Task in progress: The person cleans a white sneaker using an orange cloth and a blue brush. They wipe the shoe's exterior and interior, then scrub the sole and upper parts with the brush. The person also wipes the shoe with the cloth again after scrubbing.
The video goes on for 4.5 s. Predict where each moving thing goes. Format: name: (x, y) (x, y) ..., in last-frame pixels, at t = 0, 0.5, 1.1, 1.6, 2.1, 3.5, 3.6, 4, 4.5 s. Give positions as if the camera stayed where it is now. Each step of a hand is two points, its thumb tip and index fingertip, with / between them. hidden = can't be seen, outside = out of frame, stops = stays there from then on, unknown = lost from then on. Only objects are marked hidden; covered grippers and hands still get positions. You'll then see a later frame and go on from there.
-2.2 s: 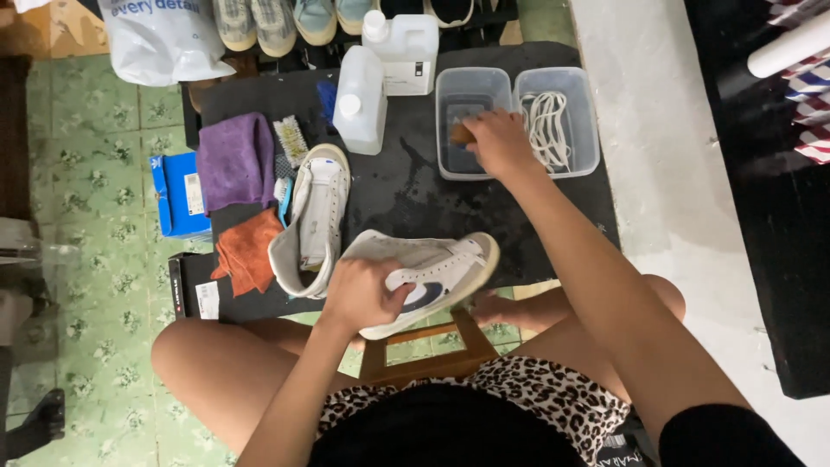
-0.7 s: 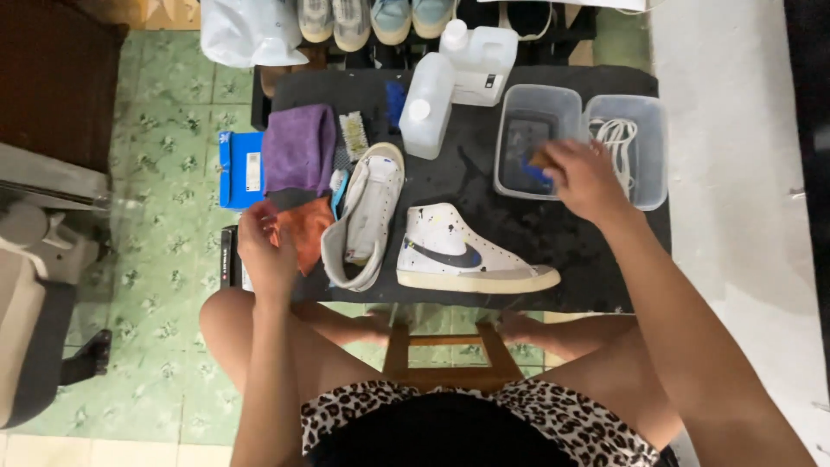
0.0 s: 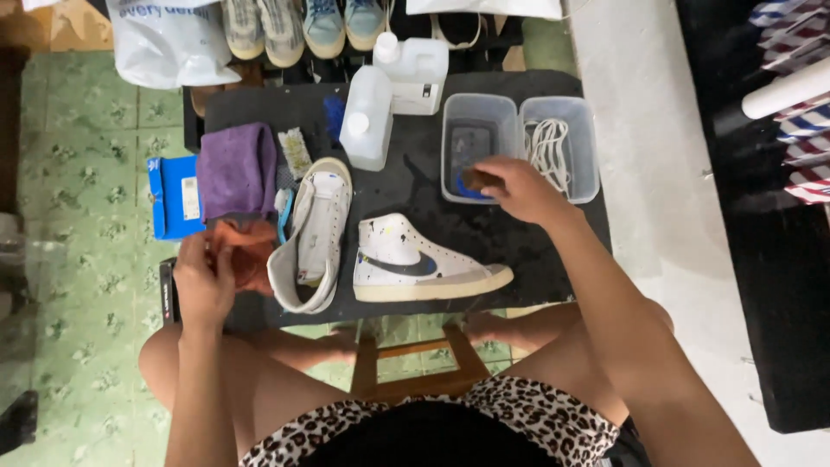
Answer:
white high-top sneaker with dark swoosh: (419, 266) (419, 266) (419, 266) (419, 266) (419, 266) (435, 292) (431, 300) (431, 303) (428, 284)
orange cloth: (244, 253) (211, 261) (313, 267) (398, 213) (392, 204) (538, 232) (482, 237) (467, 277) (463, 246)
wooden brush with blue bristles: (477, 182) (521, 179) (501, 142) (415, 239) (418, 190) (551, 244) stops
left hand: (225, 249)/(216, 241) (180, 256)/(168, 258) (284, 246)/(293, 258) (381, 226)/(396, 226) (401, 233)/(411, 221) (412, 299)/(408, 260) (415, 321)/(412, 282) (452, 332)/(405, 324) (427, 300)/(396, 289)
right hand: (479, 190)/(472, 167) (513, 195)/(539, 173) (496, 150)/(508, 118) (411, 248)/(421, 210) (419, 196)/(427, 170) (543, 244)/(550, 233) (486, 260)/(481, 250) (478, 293)/(464, 266) (456, 264)/(445, 241)

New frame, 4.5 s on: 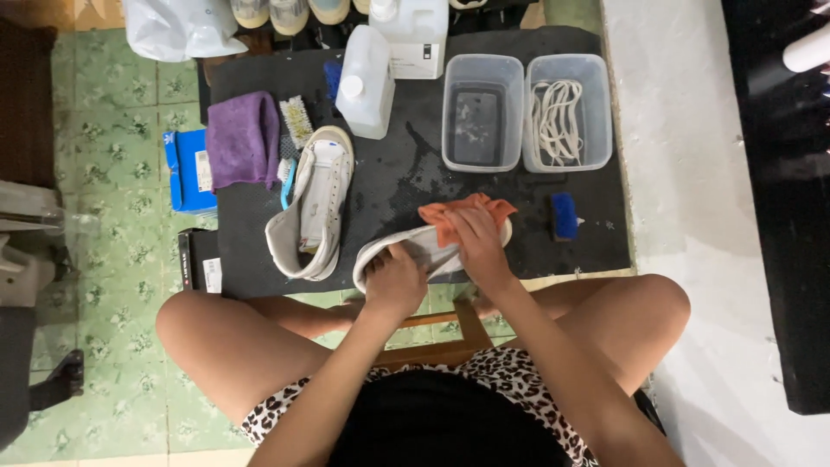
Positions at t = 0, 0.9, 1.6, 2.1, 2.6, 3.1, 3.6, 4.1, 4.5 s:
white high-top sneaker with dark swoosh: (428, 253) (434, 247) (431, 236) (426, 225) (425, 227) (428, 232) (427, 233) (414, 233) (412, 231)
orange cloth: (464, 215) (463, 211) (497, 213) (462, 207) (425, 218) (542, 175) (488, 215) (617, 244) (424, 206)
left hand: (426, 269)/(396, 258) (431, 263)/(411, 255) (437, 217)/(414, 216) (398, 203)/(427, 209) (402, 212)/(425, 214) (521, 285)/(527, 230) (409, 262)/(410, 249) (489, 229)/(482, 199) (388, 246)/(376, 210)
right hand: (456, 233)/(446, 210) (465, 235)/(451, 201) (495, 218)/(535, 215) (469, 224)/(470, 190) (416, 257)/(399, 230) (539, 208)/(531, 177) (480, 252)/(475, 224) (592, 249)/(612, 247) (426, 243)/(417, 221)

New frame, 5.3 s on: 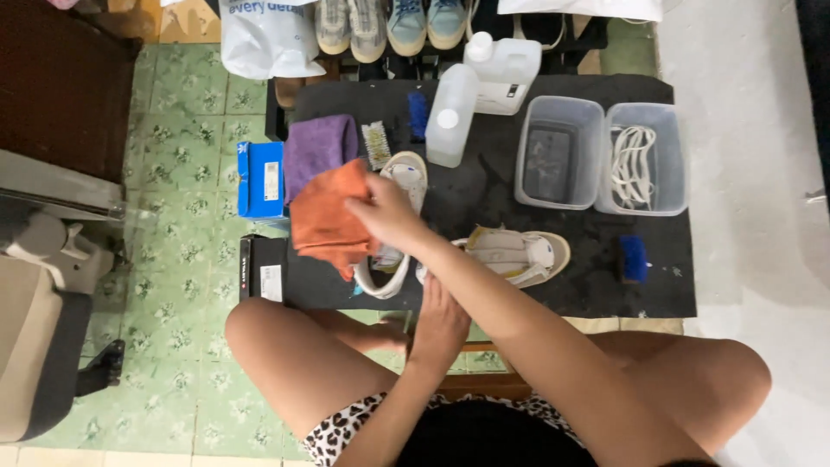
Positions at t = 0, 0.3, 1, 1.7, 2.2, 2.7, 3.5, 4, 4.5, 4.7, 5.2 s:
white high-top sneaker with dark swoosh: (493, 257) (494, 263) (506, 286) (504, 281) (492, 288) (486, 287) (496, 293) (514, 278) stops
orange cloth: (332, 218) (290, 250) (320, 249) stops
wooden brush with blue bristles: (632, 259) (632, 259) (642, 267) (653, 251) (522, 288) (504, 301) (540, 267) (556, 266) (548, 268) (519, 276) (542, 287)
left hand: (463, 308)/(466, 277) (461, 299)/(459, 277) (492, 285)/(479, 282) (471, 252)/(462, 254) (474, 261)/(471, 254) (478, 268)/(462, 261) (496, 292)/(476, 276) (521, 264)/(506, 261) (518, 297)/(513, 251) (501, 298)/(498, 250) (514, 319)/(484, 257)
right hand: (342, 200)/(347, 193) (295, 249)/(292, 233) (630, 270)/(658, 256) (659, 236)/(637, 230) (529, 296)/(514, 273) (490, 310)/(491, 287) (520, 290)/(532, 253) (532, 288)/(543, 250) (521, 285)/(536, 249) (498, 298)/(505, 263) (523, 305)/(526, 269)

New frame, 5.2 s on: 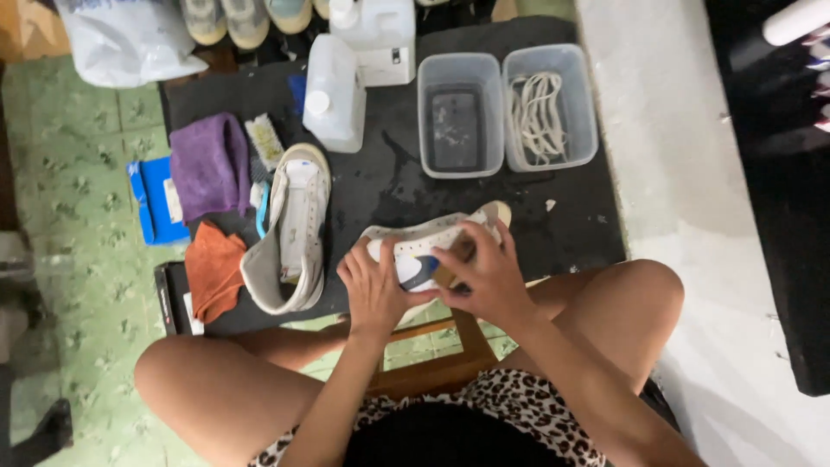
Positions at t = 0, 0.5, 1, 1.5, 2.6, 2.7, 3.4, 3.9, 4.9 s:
white high-top sneaker with dark swoosh: (423, 257) (428, 257) (430, 263) (434, 277) (413, 259) (410, 258) (407, 246) stops
wooden brush with blue bristles: (453, 263) (464, 270) (512, 215) (486, 228) (451, 232) (450, 233) (433, 246) (424, 241) (416, 247)
left hand: (437, 300)/(392, 243) (438, 302)/(393, 243) (430, 306)/(394, 252) (429, 286)/(432, 259) (405, 253)/(416, 227) (403, 259)/(398, 216) (424, 287)/(387, 220) (419, 289)/(398, 223) (420, 287)/(382, 224)
right hand: (440, 285)/(429, 249) (449, 305)/(446, 263) (498, 224)/(511, 200) (470, 252)/(472, 212) (436, 251)/(438, 215) (433, 249)/(439, 214) (410, 269)/(416, 222) (409, 262)/(409, 223) (396, 268)/(395, 234)

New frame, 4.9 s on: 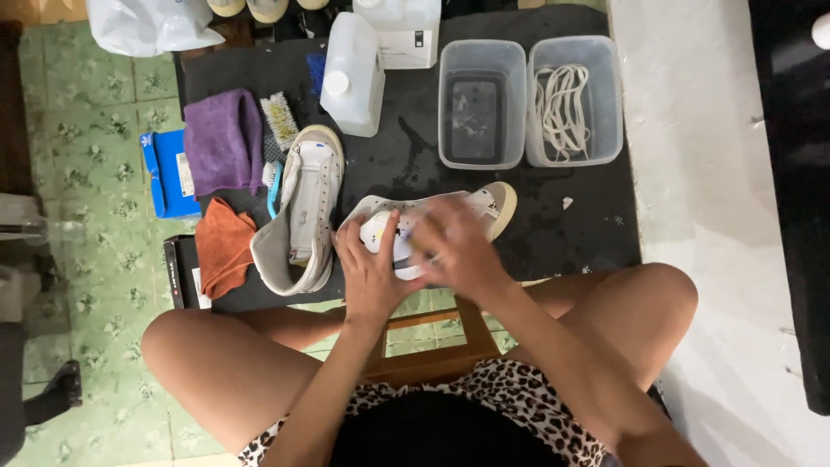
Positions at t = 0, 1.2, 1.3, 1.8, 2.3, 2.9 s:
wooden brush with blue bristles: (428, 239) (475, 250) (527, 208) (503, 230) (448, 247) (469, 239)
right hand: (406, 259)/(408, 224) (486, 232)/(498, 201) (498, 224)/(511, 192) (478, 229)/(491, 192) (458, 252)/(453, 222) (451, 250)/(454, 214)

